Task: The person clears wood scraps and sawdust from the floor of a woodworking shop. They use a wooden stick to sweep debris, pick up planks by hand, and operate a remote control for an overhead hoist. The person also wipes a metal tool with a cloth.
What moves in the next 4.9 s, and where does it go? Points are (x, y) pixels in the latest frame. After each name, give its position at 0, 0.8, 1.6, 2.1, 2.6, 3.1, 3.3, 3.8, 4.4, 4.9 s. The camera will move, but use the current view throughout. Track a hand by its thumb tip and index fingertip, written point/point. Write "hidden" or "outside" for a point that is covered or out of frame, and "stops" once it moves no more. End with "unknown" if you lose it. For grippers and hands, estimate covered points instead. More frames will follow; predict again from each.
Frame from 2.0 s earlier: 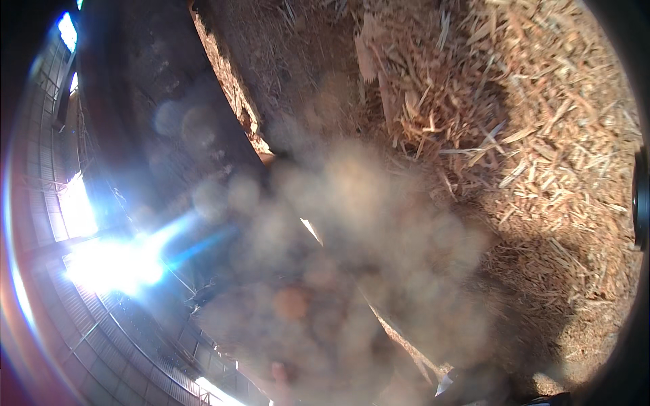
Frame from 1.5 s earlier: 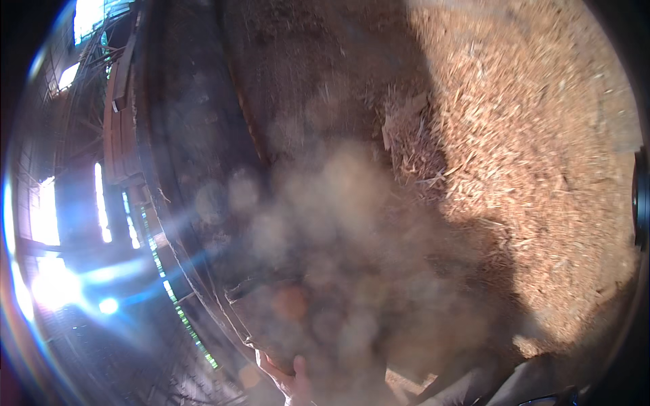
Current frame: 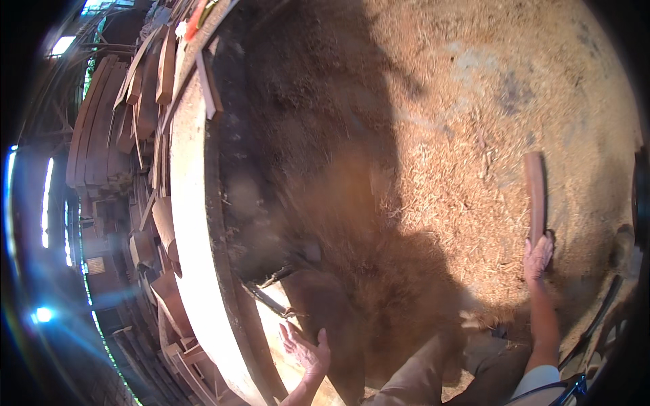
reddish wooden stick: (536, 203) (573, 246) (428, 24) (336, 4) (352, 8) (334, 33) (329, 37) (279, 74) (284, 70) (287, 66)
left hand: (325, 331)/(288, 322) (337, 340)/(314, 321) (439, 22)/(401, 37) (344, 10)/(323, 18) (332, 10)/(312, 19) outside/(310, 12) outside/(310, 11) outside/(312, 11) (328, 3)/(311, 15) (327, 4)/(310, 16)
right hand: (532, 241)/(547, 232) (587, 261)/(591, 252) outside outside outside outside/(347, 0) (342, 3)/(340, 5) (291, 49)/(290, 53) (281, 51)/(284, 53) (287, 52)/(283, 48)

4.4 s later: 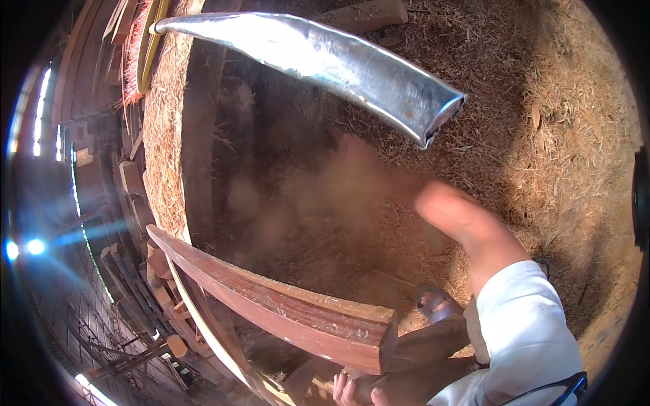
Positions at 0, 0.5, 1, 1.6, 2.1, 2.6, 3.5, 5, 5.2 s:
reddish wooden stick: (319, 125) (325, 108) (426, 139) (550, 204) (628, 216) stops
left hand: (390, 387)/(363, 376) (389, 383)/(362, 373) (394, 379)/(368, 367) (417, 375)/(399, 360) outside/(414, 404) outside unknown
right hand: (319, 157)/(324, 137) (330, 131)/(327, 110) (392, 167)/(374, 143) (577, 295)/(588, 270) unknown

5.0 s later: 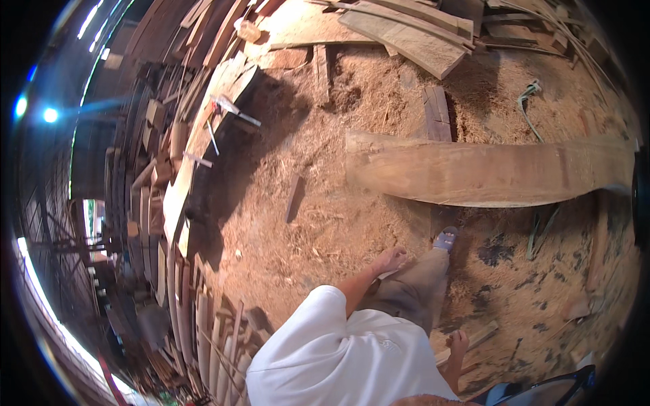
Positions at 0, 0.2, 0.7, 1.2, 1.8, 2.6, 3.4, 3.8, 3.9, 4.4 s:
green lifting strap: (535, 231) (535, 231) (535, 231) (535, 231) (521, 251) (497, 290) (258, 339) (177, 298) (172, 281) (151, 221)
left hand: (407, 257)/(405, 254) (431, 270)/(428, 264) (461, 281)/(454, 271) (460, 293)/(454, 285) (453, 290)/(449, 282) (479, 295)/(477, 293) (214, 352)/(222, 350) (160, 335)/(161, 325) (151, 323)/(151, 313) (122, 288)/(124, 279)
right hand: (457, 331)/(456, 331) (495, 313)/(493, 311) (508, 280)/(507, 280) (515, 243)/(527, 235) (503, 264)/(508, 255) (475, 312)/(471, 301) (383, 273)/(380, 272) (316, 250)/(317, 245) (311, 250)/(316, 246) (282, 193)/(284, 189)

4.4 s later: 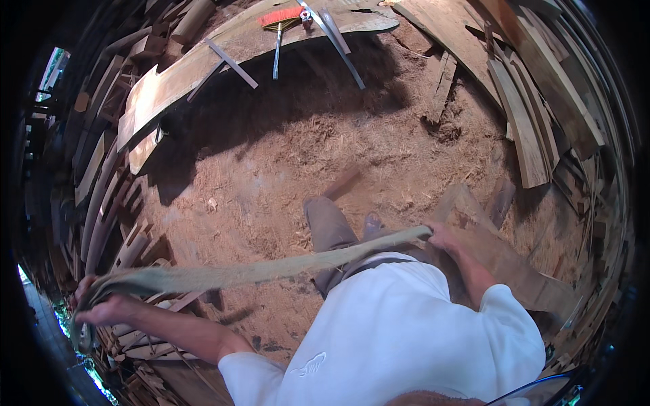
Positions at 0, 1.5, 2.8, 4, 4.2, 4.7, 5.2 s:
green lifting strap: (269, 269) (321, 90) (328, 91) (340, 78) (344, 74) (346, 76) (348, 84)
long metal ruler: (333, 41) (333, 41) (327, 8) (323, 0) stops
dark wooden batten: (336, 31) (341, 32) outside stops
wide cracked wooden slab: (249, 46) (249, 46) (249, 46) (302, 41) (301, 43) (291, 35) (284, 44)
left hand: (78, 313)/(79, 293) (327, 116)/(322, 120) (340, 110)/(333, 114) (360, 83)/(354, 94) (365, 77)/(360, 88) (368, 75)/(363, 86) (370, 85)/(364, 95)
right hand: (420, 235)/(421, 229) (355, 58)/(359, 63) (358, 23)/(360, 20) (406, 37)/(396, 44) (408, 38)/(397, 44) (392, 4)/(398, 18) (379, 37)/(377, 54)

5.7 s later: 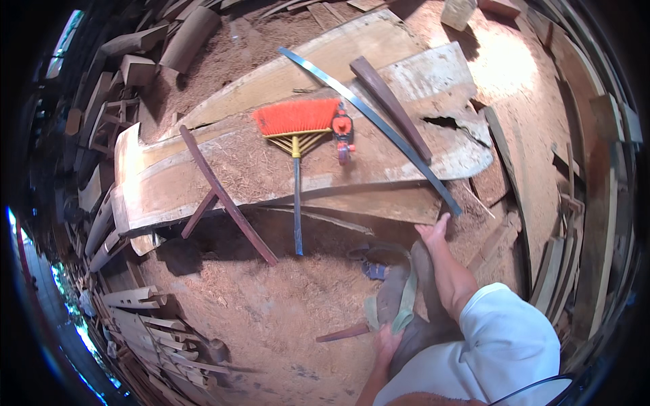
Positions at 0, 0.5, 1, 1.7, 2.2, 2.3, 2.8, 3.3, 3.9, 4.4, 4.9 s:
green lifting strap: (409, 289) (396, 288) (395, 290) (385, 286) (383, 267) (395, 277) (400, 257) (397, 254) (397, 254) (378, 242) (345, 225)
left hand: (403, 329)/(392, 328) (397, 322)/(387, 320) (395, 319)/(383, 314) (405, 310)/(396, 306) (374, 325)/(367, 325) (357, 330)/(351, 334) (400, 266)/(390, 261) (383, 252)/(369, 249) (409, 276)/(401, 263) (363, 257)/(362, 257) (327, 234)/(324, 230)
right hand: (448, 212)/(426, 215) (444, 223)/(430, 216) (435, 199)/(433, 206) (416, 222)/(417, 211) (432, 236)/(435, 227) (427, 226)/(426, 218) (395, 249)/(395, 238) (403, 223)/(395, 212) (424, 245)/(417, 243) (385, 230)/(388, 220) (371, 204)/(373, 198)

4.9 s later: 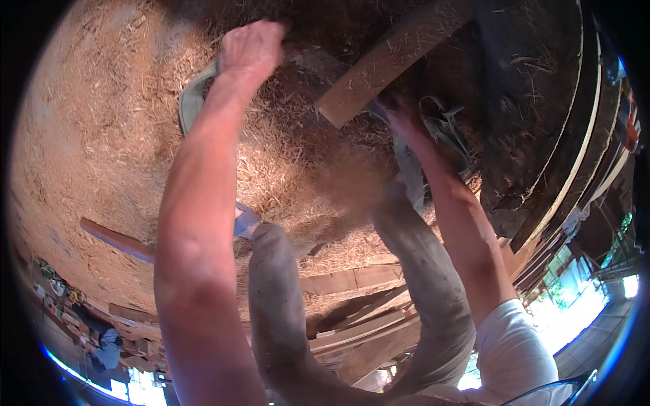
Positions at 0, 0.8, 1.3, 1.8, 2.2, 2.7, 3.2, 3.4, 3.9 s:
green lifting strap: (320, 66) (262, 22) hidden hidden hidden hidden hidden hidden hidden
left hand: (290, 40)/(291, 27) (153, 128)/(157, 122) unknown
right hand: (387, 97)/(391, 93) (436, 194)/(446, 173) unknown

